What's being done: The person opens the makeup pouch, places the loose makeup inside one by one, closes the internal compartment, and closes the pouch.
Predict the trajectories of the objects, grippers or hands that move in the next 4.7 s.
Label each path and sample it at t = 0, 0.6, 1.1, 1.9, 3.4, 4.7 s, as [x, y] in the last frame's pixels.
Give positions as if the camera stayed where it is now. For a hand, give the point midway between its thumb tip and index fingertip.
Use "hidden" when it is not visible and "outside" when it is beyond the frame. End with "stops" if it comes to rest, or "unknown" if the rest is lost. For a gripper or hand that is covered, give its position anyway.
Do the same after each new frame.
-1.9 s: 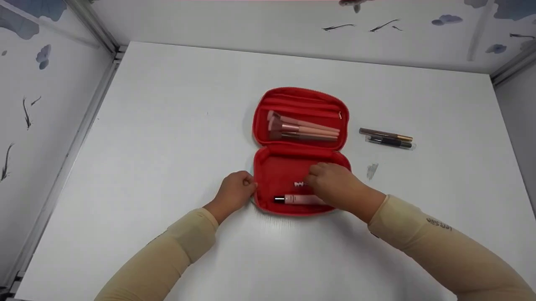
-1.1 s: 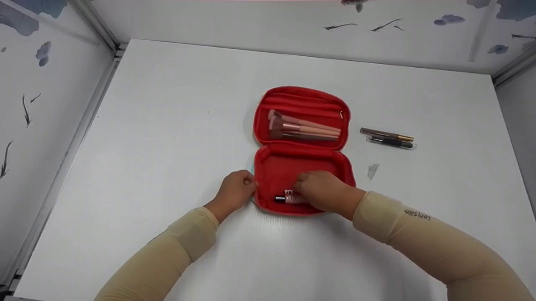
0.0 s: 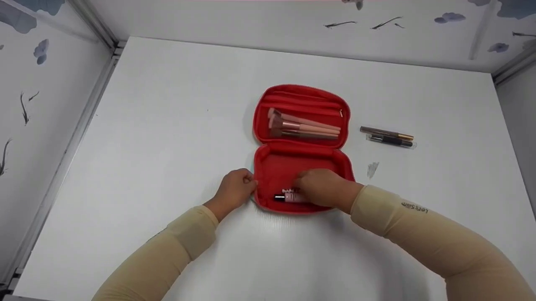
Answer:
right hand: [304, 198] [305, 190] [334, 158] [366, 148] [384, 140] [381, 144]

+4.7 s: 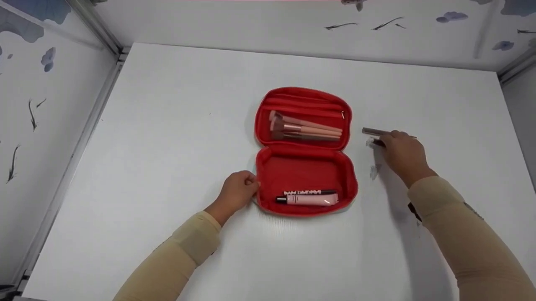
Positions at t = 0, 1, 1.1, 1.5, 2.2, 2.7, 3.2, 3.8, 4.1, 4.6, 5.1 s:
black makeup pen in clear wrapper: [392, 147] [361, 165] [355, 165] [338, 172] [318, 182] [311, 185] [308, 188] stops
right hand: [384, 145] [354, 161] [348, 163] [330, 173] [313, 188] [305, 190] [302, 194] [302, 195] [302, 194] [303, 188] [319, 169]

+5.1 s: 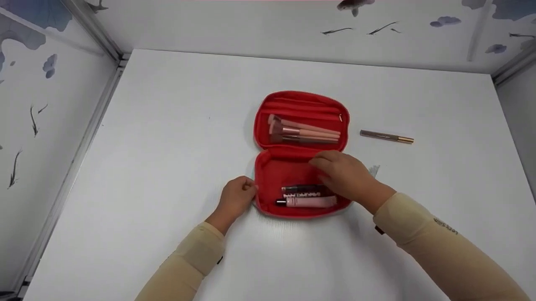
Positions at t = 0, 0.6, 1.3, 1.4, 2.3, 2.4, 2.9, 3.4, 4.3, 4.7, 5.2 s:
brown makeup pencil with gold cap: [387, 137] [387, 137] [387, 137] [387, 137] [386, 136] [387, 136] [386, 137] [386, 142] [382, 148] [371, 148] [351, 156]
right hand: [317, 171] [354, 155] [379, 145] [380, 144] [387, 138] [387, 138] [387, 140] [387, 144] [384, 150] [372, 152] [352, 160]

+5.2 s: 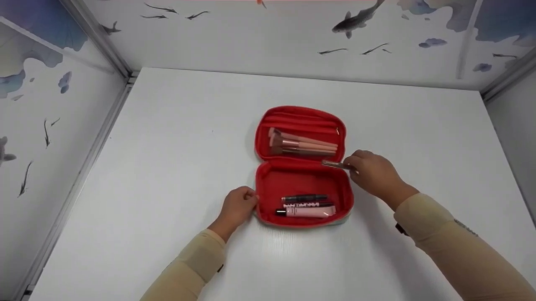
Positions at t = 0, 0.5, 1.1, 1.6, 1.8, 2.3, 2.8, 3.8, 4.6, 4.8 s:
brown makeup pencil with gold cap: [348, 167] [329, 177] [315, 186] [310, 190] stops
left hand: [261, 198] [262, 198] [261, 198] [261, 198] [261, 198] [261, 198] [261, 198] [261, 196] [255, 180] [255, 173]
right hand: [349, 171] [331, 180] [317, 188] [312, 192] [311, 192] [310, 195] [309, 196] [318, 189] [343, 167] [350, 161]

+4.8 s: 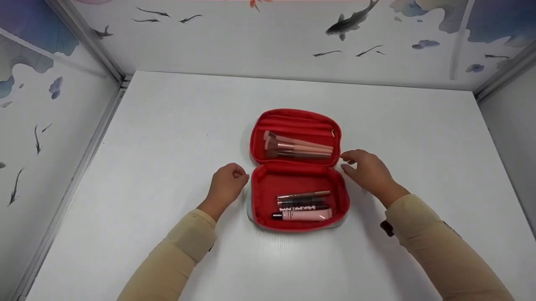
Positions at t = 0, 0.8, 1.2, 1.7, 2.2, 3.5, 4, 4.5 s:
left hand: [251, 177] [265, 159] [273, 152] [284, 143] [302, 140] [338, 131] stops
right hand: [345, 164] [346, 152] [342, 152] [339, 154] [338, 155] stops

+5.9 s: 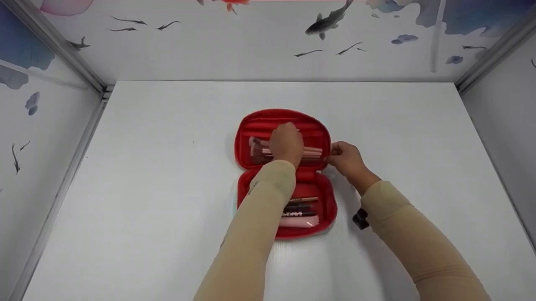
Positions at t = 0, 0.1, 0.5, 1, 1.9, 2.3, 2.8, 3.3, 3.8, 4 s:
left hand: [300, 135] [298, 135] [287, 135] [281, 136] [266, 134] [252, 134] [250, 136] stops

